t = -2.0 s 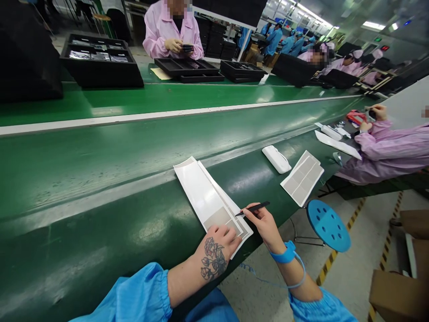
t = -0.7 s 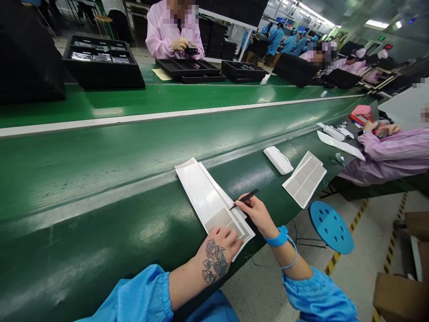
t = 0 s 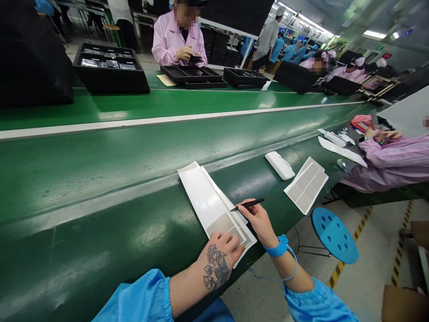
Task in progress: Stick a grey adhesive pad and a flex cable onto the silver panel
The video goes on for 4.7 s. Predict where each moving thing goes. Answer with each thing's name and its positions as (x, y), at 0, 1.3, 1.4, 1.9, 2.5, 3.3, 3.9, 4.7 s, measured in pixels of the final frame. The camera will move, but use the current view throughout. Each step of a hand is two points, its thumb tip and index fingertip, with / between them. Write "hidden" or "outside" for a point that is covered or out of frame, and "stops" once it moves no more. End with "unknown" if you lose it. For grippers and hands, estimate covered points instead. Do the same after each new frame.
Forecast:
black tweezers: (248, 204) (247, 203) (247, 203) (240, 195) (239, 194) (248, 195) (238, 193) (236, 190)
white backing sheet with a few grey pads: (210, 209) (210, 209) (210, 209) (210, 209) (210, 209) (210, 217) (207, 221) (204, 223)
left hand: (235, 262)/(241, 246) (234, 262)/(241, 246) (235, 263)/(241, 247) (235, 264)/(242, 246) (236, 262)/(242, 245) (220, 227)/(214, 210) (216, 224)/(213, 211) (215, 227)/(216, 210)
right hand: (240, 205)/(241, 205) (238, 205)/(239, 206) (237, 204)/(239, 205) (231, 197)/(234, 197) (230, 196)/(233, 196) (240, 196)/(241, 195) (228, 195)/(230, 195) (226, 192)/(229, 193)

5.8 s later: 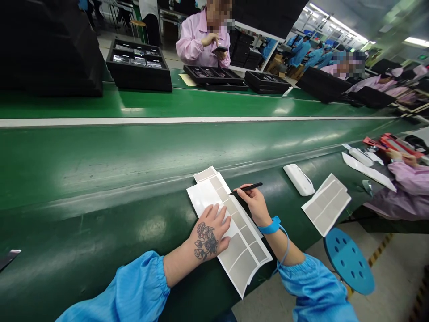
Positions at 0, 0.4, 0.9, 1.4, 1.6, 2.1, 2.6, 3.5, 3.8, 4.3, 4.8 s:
black tweezers: (246, 189) (245, 190) (240, 184) (235, 179) (236, 179) (236, 178) (237, 178) (232, 173) (229, 169) (263, 184) (255, 218)
right hand: (237, 190)/(239, 189) (236, 191)/(238, 191) (231, 186)/(235, 186) (228, 181)/(231, 180) (229, 180)/(232, 180) (227, 179)/(231, 179) (228, 179)/(232, 179) (223, 174)/(228, 175) (220, 171)/(224, 171) (253, 181)/(250, 183) (248, 216)/(243, 217)

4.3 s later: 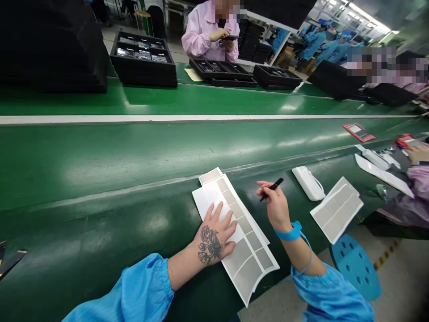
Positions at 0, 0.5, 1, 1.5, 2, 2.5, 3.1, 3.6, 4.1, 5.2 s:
black tweezers: (271, 189) (262, 224) (258, 226) (260, 220) (257, 218) (260, 219) (261, 220) (261, 219) (255, 218) (268, 233)
white backing sheet with a few grey pads: (222, 235) (222, 235) (222, 235) (222, 235) (222, 235) (220, 237) (221, 240) (220, 244) (219, 248) (221, 253)
left hand: (235, 243)/(236, 222) (236, 244)/(236, 222) (236, 245)/(236, 224) (239, 249)/(236, 227) (239, 250)/(236, 227) (237, 245)/(234, 232) (235, 211)/(235, 190) (235, 226)/(235, 204) (233, 228)/(232, 206) (230, 238)/(235, 212)
right hand: (261, 185)/(257, 187) (254, 221)/(249, 222) (253, 225)/(249, 226) (249, 222)/(252, 226) (244, 227)/(254, 225) (248, 222)/(254, 227) (248, 221)/(253, 228) (248, 220)/(252, 226) (244, 222)/(254, 226) (256, 232)/(254, 232)

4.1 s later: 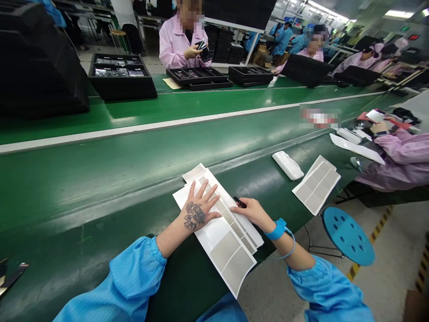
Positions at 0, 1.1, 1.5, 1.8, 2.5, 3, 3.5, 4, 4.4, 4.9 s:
black tweezers: (240, 203) (253, 214) (284, 211) (283, 234) (276, 236) (274, 237) (271, 235) (270, 235) (270, 235) (263, 224)
left hand: (221, 215)/(219, 197) (220, 225)/(223, 201) (255, 265)/(249, 232) (264, 279)/(252, 244) (261, 275)/(249, 243) (260, 272)/(249, 244) stops
right hand: (230, 208)/(241, 210) (242, 215)/(242, 216) (274, 207)/(264, 216) (277, 232)/(269, 229) (269, 236)/(268, 234) (268, 236)/(268, 235) (266, 236)/(266, 234) (264, 234)/(265, 233) (265, 234)/(266, 234) (256, 226)/(257, 224)

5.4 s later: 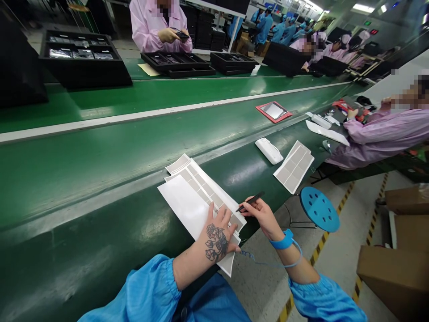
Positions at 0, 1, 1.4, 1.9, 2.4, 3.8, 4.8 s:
black tweezers: (250, 202) (240, 197) (238, 193) (235, 192) (225, 183) (225, 182) (223, 178)
right hand: (242, 203)/(244, 202) (233, 200)/(235, 199) (231, 195)/(233, 194) (227, 195)/(230, 194) (219, 186)/(222, 185) (220, 183)/(223, 183) (216, 180)/(220, 180)

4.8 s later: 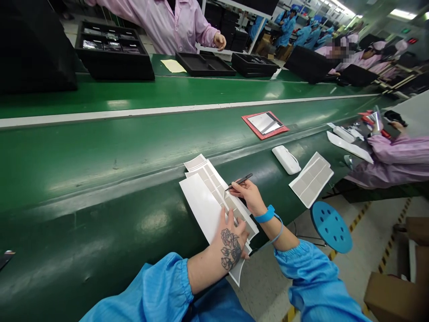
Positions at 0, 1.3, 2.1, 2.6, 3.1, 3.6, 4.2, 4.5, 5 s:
black tweezers: (239, 182) (233, 177) (233, 176) (234, 176) (228, 174) (228, 169) (226, 166) stops
right hand: (232, 183)/(235, 184) (227, 178)/(229, 178) (226, 176)/(229, 176) (227, 176)/(230, 177) (224, 173)/(226, 173) (221, 167)/(225, 167) stops

